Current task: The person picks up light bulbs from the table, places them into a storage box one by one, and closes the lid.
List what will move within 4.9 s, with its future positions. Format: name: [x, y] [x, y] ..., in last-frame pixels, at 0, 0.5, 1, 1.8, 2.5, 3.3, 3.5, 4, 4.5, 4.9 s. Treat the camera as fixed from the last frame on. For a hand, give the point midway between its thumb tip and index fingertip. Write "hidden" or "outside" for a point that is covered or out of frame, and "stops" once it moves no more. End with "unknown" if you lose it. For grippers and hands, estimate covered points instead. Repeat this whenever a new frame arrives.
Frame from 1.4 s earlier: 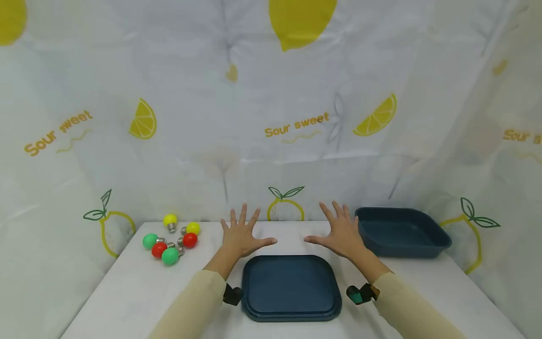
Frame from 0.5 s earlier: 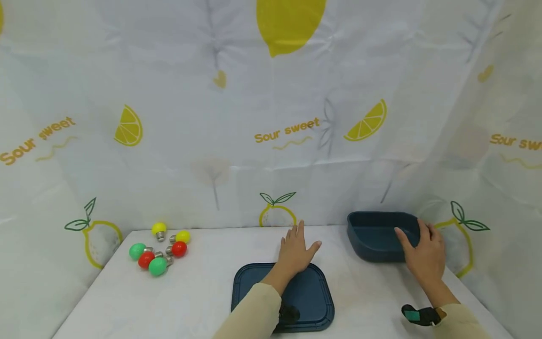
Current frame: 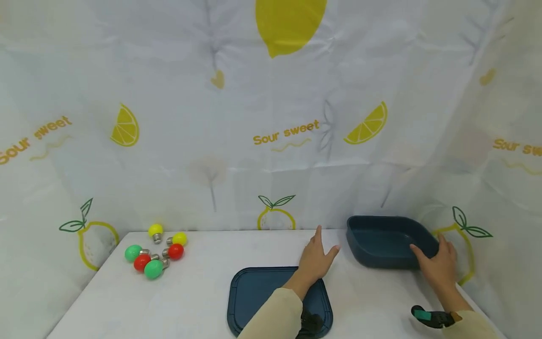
dark blue storage box: [392, 242] [389, 245] [376, 245] [337, 241] [307, 240] [272, 239] stops
left hand: [336, 236] [364, 240] [350, 239] [311, 237] [281, 236] [242, 239] [240, 239] [239, 239] [194, 237] [190, 243]
right hand: [437, 239] [434, 249] [420, 248] [374, 245] [342, 242] [310, 242] stops

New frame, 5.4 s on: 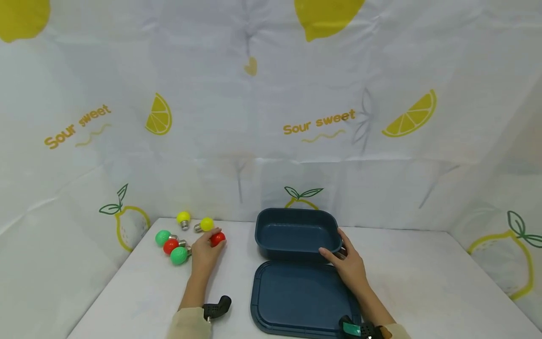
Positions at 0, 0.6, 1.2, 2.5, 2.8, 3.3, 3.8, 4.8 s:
red light bulb: [217, 239] [224, 242] [237, 228] [256, 230] [257, 231] [267, 230] [271, 235] [275, 236]
left hand: [228, 237] [235, 240] [247, 225] [271, 227] [273, 230] [281, 231] [285, 234] [286, 239]

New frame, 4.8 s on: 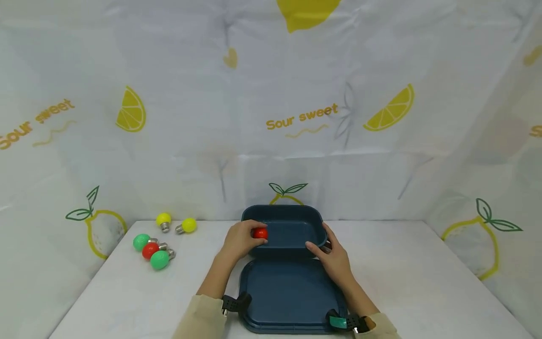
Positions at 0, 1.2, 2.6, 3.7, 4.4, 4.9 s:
left hand: [272, 236] [274, 236] [256, 235] [189, 248] [182, 256] [177, 260]

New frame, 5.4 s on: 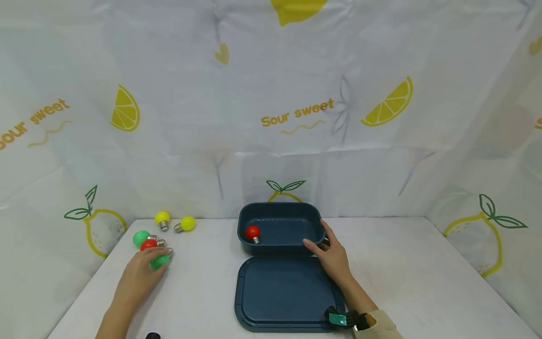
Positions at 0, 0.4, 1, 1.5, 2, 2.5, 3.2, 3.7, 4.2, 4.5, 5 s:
green light bulb: [161, 260] [165, 261] [182, 246] [205, 228] [235, 212] [252, 216] [258, 227] [256, 224] [247, 222] stops
left hand: [174, 261] [177, 261] [192, 247] [216, 228] [246, 212] [263, 215] [271, 227] [268, 223] [259, 221] stops

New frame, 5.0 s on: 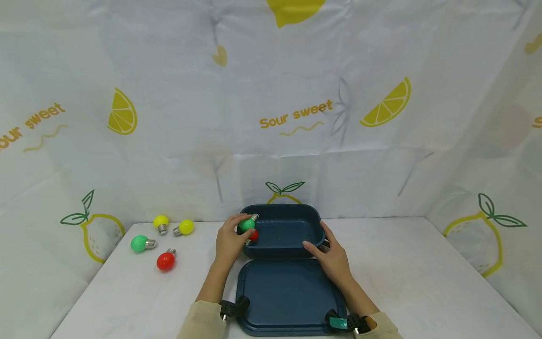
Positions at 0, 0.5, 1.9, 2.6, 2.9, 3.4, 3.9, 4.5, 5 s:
green light bulb: [247, 225] [247, 224] [250, 241] stops
red light bulb: [166, 261] [166, 261] [166, 261] [166, 261] [166, 261] [160, 261] [159, 261] [168, 258] [186, 250]
left hand: [259, 224] [259, 223] [236, 229] [188, 240] [181, 247] [180, 256] [177, 261] [184, 258] [196, 250]

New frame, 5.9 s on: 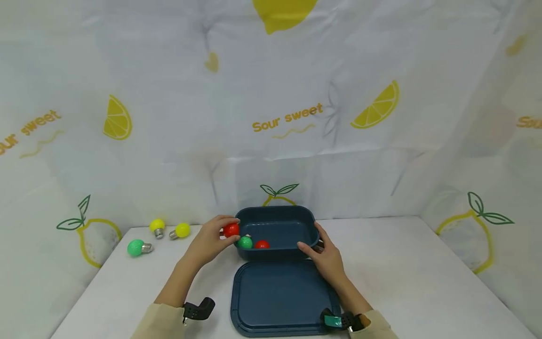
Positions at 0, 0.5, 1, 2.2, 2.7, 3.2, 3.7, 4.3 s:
red light bulb: [230, 230] [255, 224] [264, 220] [261, 225] stops
left hand: [245, 231] [268, 225] [277, 221] [274, 227] [274, 230] [275, 224] [257, 213] [226, 212]

